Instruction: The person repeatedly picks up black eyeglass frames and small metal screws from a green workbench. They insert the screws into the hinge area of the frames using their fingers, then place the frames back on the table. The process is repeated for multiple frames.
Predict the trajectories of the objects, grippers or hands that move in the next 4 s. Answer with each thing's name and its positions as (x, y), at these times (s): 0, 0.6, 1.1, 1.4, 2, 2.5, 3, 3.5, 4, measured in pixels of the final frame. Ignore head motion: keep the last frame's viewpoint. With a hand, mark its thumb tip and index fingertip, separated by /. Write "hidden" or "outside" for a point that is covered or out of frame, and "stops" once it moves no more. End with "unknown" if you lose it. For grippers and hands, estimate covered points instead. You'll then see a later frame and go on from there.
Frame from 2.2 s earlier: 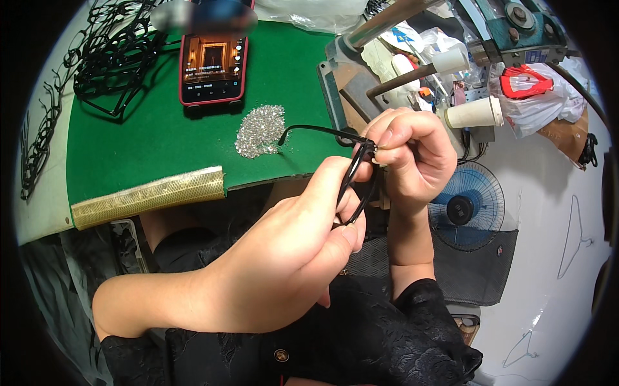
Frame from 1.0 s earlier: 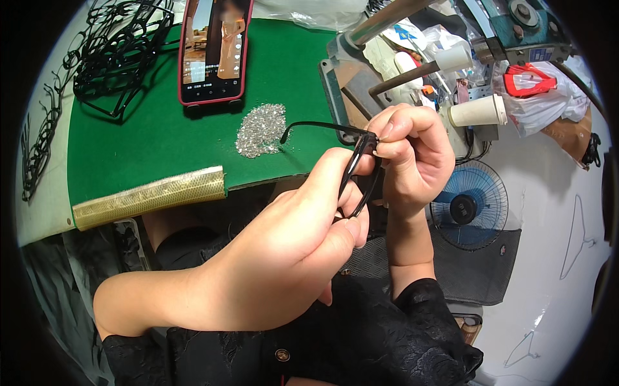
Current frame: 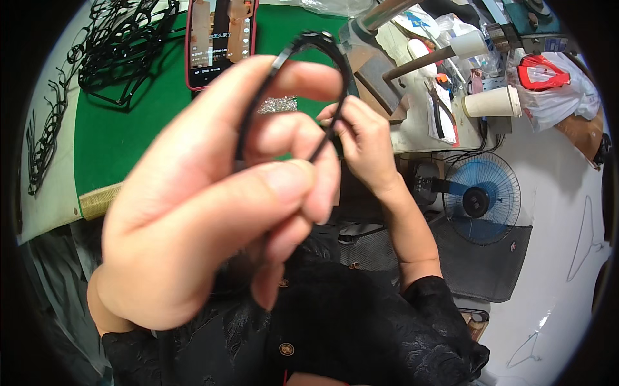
black eyeglass frame: (290, 106) (268, 97) (308, 116) (307, 115) (314, 111) (380, 146) (379, 152) (424, 95) (457, 65)
left hand: (327, 157)/(297, 91) (315, 137)/(279, 83) (329, 165)/(336, 98) (327, 159)/(334, 93) (333, 160)/(341, 96) (395, 198)/(393, 142) (389, 203)/(394, 150) (444, 133)/(435, 103) (482, 55)/(467, 39)
right hand: (331, 118)/(330, 116) (318, 129)/(324, 127) (314, 134)/(323, 130) (324, 125)/(325, 125) (313, 136)/(322, 132) (424, 112)/(402, 105) (413, 119)/(401, 111) (457, 93)/(445, 84) (454, 100)/(444, 96)

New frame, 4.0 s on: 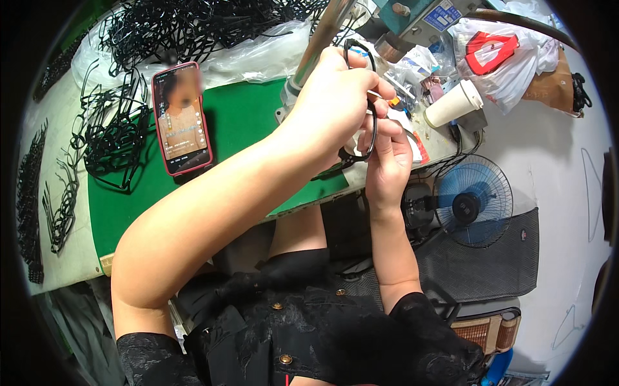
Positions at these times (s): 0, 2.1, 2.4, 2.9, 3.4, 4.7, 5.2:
black eyeglass frame: (362, 98) (361, 81) (262, 170) (186, 246) (62, 271) hidden hidden
stack of black eyeglass frames: (61, 212) (61, 212) (61, 212) (61, 212) (61, 212) (61, 212) (72, 193)
left hand: (379, 78)/(368, 67) (372, 99)/(364, 87) (264, 198)/(261, 184) (202, 253)/(195, 249) (45, 275)/(40, 260) (62, 244)/(53, 195) (63, 229)/(62, 196)
right hand: (382, 127)/(374, 127) (558, 80)/(548, 49) (268, 191)/(263, 149) (241, 211)/(229, 191) (268, 173)/(266, 176) (277, 175)/(276, 175) (283, 163)/(284, 163)

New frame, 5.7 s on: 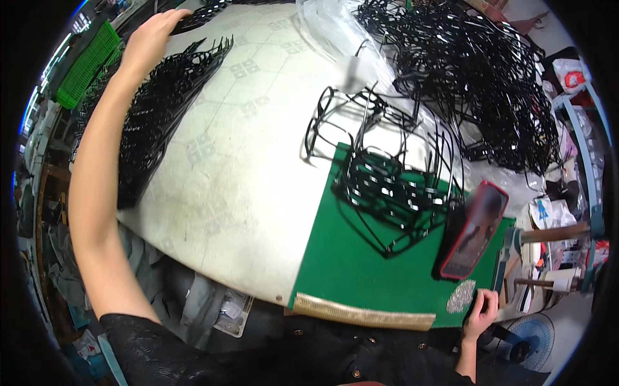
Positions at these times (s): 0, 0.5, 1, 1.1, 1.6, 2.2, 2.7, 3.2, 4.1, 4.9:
stack of black eyeglass frames: (176, 53) (193, 48) hidden hidden hidden hidden hidden hidden hidden hidden
black eyeglass frame: (323, 125) (323, 125) (323, 134) (321, 134) (318, 157) (348, 272) (444, 334) (425, 313) (451, 313) (450, 314)
left hand: (163, 31)/(185, 12) (173, 44)/(186, 37) (284, 130)/(316, 123) (287, 140)/(317, 126) (282, 158)/(312, 137) (315, 273)/(331, 234) (433, 327)/(444, 293) (411, 312)/(428, 294) (437, 306)/(456, 295) (431, 308)/(455, 302)
right hand: (481, 294)/(480, 295) (480, 298)/(478, 298) (481, 293)/(480, 294) (478, 293)/(478, 294) (477, 295)/(479, 295) (479, 296)/(478, 291) (472, 279)/(466, 272) (474, 300)/(477, 293) (470, 305)/(472, 304) (470, 307)/(473, 305)

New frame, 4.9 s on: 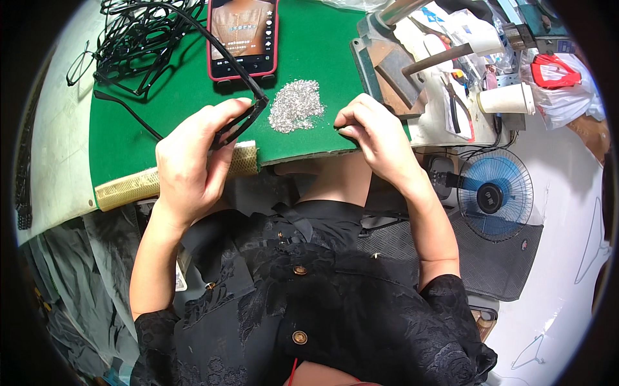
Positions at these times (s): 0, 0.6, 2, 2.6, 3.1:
black eyeglass frame: (237, 124) (240, 125) (304, 48) (379, 173) (379, 176)
left hand: (227, 135)/(243, 103) (228, 137)/(246, 103) (288, 111)/(311, 23) (387, 216)/(390, 150) (380, 219)/(388, 157)
right hand: (345, 128)/(346, 123) (341, 129)/(345, 124) (365, 116)/(364, 121) (420, 136)/(406, 132) (408, 138)/(405, 134)

